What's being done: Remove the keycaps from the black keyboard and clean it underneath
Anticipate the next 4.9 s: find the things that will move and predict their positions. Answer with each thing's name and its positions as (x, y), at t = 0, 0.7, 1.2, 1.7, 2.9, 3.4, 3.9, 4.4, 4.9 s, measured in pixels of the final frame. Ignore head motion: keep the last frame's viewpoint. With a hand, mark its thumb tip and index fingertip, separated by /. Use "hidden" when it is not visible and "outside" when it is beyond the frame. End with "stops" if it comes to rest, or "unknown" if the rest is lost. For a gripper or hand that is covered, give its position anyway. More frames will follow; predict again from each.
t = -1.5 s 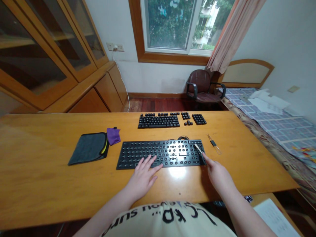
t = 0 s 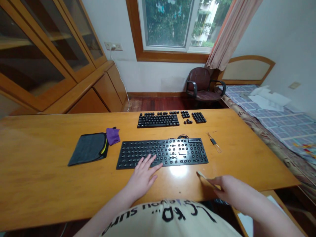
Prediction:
white toothbrush: (207, 180) (197, 171) (210, 168) (222, 167) (202, 155) (191, 155) (197, 149) (190, 157) (180, 160)
right hand: (214, 184)/(205, 178) (208, 180)/(199, 174) (217, 179)/(210, 169) (226, 177)/(218, 169) (208, 158)/(203, 158) (201, 156)/(197, 157) (202, 150)/(198, 151) (194, 157)/(190, 159) (188, 160)/(181, 160)

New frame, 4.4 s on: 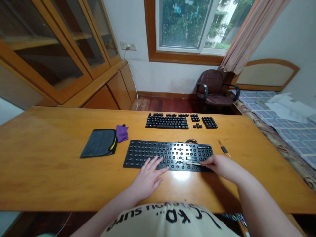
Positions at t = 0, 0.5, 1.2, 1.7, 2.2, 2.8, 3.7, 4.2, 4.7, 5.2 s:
white toothbrush: (198, 164) (187, 165) (139, 162) (149, 164) (144, 165) (136, 161) (146, 165) (149, 177) (160, 164) (160, 174)
left hand: (159, 177)/(168, 168) (135, 165)/(132, 149) (131, 167)/(125, 150) (132, 168)/(124, 149) (125, 171)/(125, 151) (118, 163)/(123, 151) (126, 162)/(131, 154) (131, 163)/(133, 156) stops
right hand: (202, 164)/(198, 166) (196, 167)/(188, 165) (148, 165)/(141, 162) (158, 163)/(150, 162) (154, 166)/(145, 165) (148, 166)/(137, 161) (159, 169)/(148, 166) (163, 175)/(152, 171) (173, 170)/(163, 166) (174, 173)/(163, 170)

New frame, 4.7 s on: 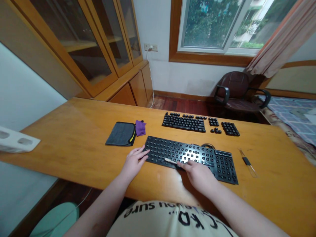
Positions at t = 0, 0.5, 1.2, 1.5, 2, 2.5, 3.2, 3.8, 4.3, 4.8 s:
white toothbrush: (175, 163) (174, 173) (186, 172) (190, 178) (194, 182) (200, 175) (208, 172) (212, 172) (212, 161) (213, 173)
right hand: (188, 172)/(177, 165) (188, 174)/(177, 169) (200, 174)/(188, 171) (202, 177)/(191, 174) (208, 181)/(196, 177) (215, 182)/(202, 177) (223, 181)/(210, 175) (229, 182)/(216, 176) (224, 175)/(215, 163) (228, 185)/(217, 179)

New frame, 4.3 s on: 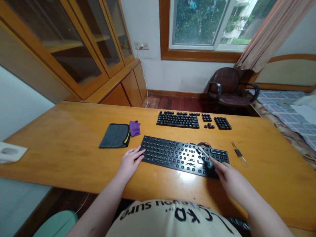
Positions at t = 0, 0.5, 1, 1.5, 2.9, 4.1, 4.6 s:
white toothbrush: (206, 155) (208, 167) (204, 156) (198, 150) (186, 166) (166, 161) (170, 162)
left hand: (143, 156)/(145, 151) (143, 156)/(145, 151) (143, 156)/(145, 151) (143, 156)/(145, 151) (143, 156)/(145, 151) (146, 162)/(145, 151) (146, 162)/(145, 151)
right hand: (217, 168)/(210, 157) (222, 177)/(211, 172) (217, 158)/(208, 156) (202, 147)/(202, 148) (189, 161)/(191, 162) (177, 165)/(169, 162) (183, 165)/(174, 163)

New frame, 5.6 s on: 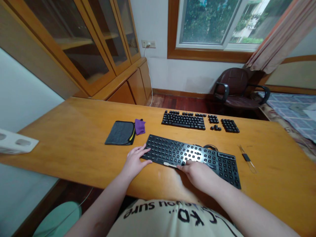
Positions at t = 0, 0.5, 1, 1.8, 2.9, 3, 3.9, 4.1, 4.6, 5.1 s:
white toothbrush: (175, 166) (204, 160) (263, 160) (267, 168) (271, 178) stops
gray and yellow cleaning cloth: (121, 133) (121, 133) (121, 133) (122, 134) (162, 141) (151, 146) (187, 154) (212, 159) (255, 167) (169, 162)
left hand: (151, 161)/(150, 149) (150, 161)/(149, 151) (150, 163)/(148, 155) (117, 140)/(112, 139) (140, 154)/(136, 136) (145, 165)/(141, 143) (151, 168)/(144, 148) (151, 167)/(144, 148) stops
right hand: (187, 171)/(177, 167) (215, 169)/(206, 163) (265, 169)/(263, 166) (266, 169)/(267, 168) (161, 144)/(163, 135) (154, 145)/(153, 141) (191, 157)/(193, 157) (215, 162)/(216, 164) (247, 160)/(251, 163) (162, 171)/(163, 156)

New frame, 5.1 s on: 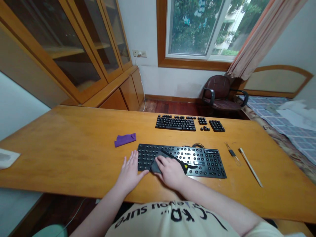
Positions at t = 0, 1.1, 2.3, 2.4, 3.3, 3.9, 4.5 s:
gray and yellow cleaning cloth: (164, 163) (179, 162) (149, 153) (158, 155) (81, 151) (113, 162) (112, 130)
left hand: (146, 169)/(138, 151) (146, 169)/(138, 151) (153, 162)/(157, 147) (158, 164)/(167, 152) (110, 161)/(105, 142) (111, 169)/(114, 159) (101, 128)/(109, 127)
right hand: (158, 172)/(158, 158) (174, 169)/(173, 159) (168, 161)/(169, 147) stops

